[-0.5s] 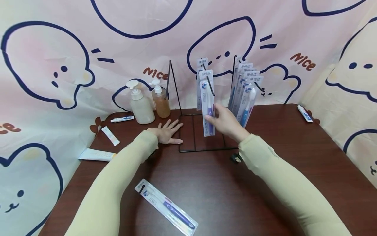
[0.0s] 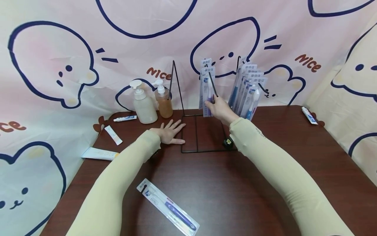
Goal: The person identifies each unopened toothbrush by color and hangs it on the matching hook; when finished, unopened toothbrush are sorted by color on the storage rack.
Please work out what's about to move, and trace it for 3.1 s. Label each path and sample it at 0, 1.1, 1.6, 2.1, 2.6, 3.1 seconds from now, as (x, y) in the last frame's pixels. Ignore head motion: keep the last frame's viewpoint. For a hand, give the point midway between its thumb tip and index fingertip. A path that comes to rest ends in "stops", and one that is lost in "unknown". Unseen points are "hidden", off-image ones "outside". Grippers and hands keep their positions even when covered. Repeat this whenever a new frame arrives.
packaged purple toothbrush: (168, 207) (168, 207) (183, 186) (219, 150) (219, 124) (212, 110)
right hand: (202, 98) (166, 195) (182, 186) (212, 154) (211, 122) (206, 107)

